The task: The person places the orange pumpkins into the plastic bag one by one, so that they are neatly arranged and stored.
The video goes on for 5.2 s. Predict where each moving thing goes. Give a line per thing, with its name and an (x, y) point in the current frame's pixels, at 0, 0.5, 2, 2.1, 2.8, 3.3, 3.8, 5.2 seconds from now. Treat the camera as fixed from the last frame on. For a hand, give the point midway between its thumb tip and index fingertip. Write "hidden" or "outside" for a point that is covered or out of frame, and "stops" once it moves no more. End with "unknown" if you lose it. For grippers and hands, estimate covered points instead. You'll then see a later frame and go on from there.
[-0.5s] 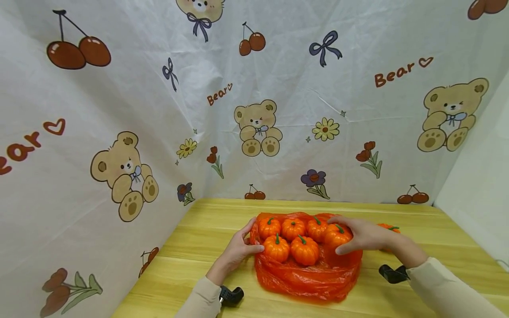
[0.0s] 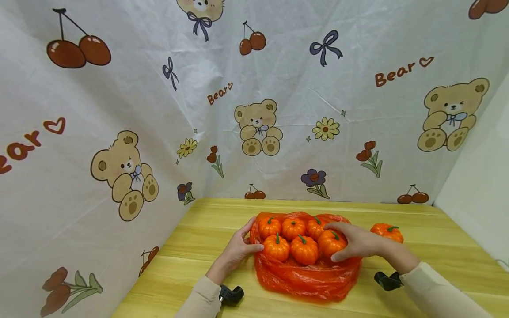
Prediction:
small orange pumpkin: (387, 235) (387, 235) (387, 235) (387, 235) (387, 235) (387, 235) (386, 237) (347, 230)
right hand: (331, 244) (332, 248) (351, 236) (355, 233) (388, 224) (391, 231) (387, 235) (345, 230)

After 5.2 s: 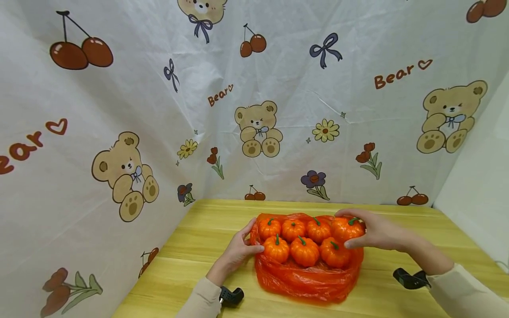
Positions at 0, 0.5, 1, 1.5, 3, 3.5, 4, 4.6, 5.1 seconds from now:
small orange pumpkin: (348, 230) (328, 241) (322, 247) (320, 251) (317, 258) (319, 263) (320, 264) (319, 269) hidden
right hand: (345, 231) (326, 242) (319, 251) (321, 254) (318, 262) (320, 267) (320, 265) (327, 272) unknown

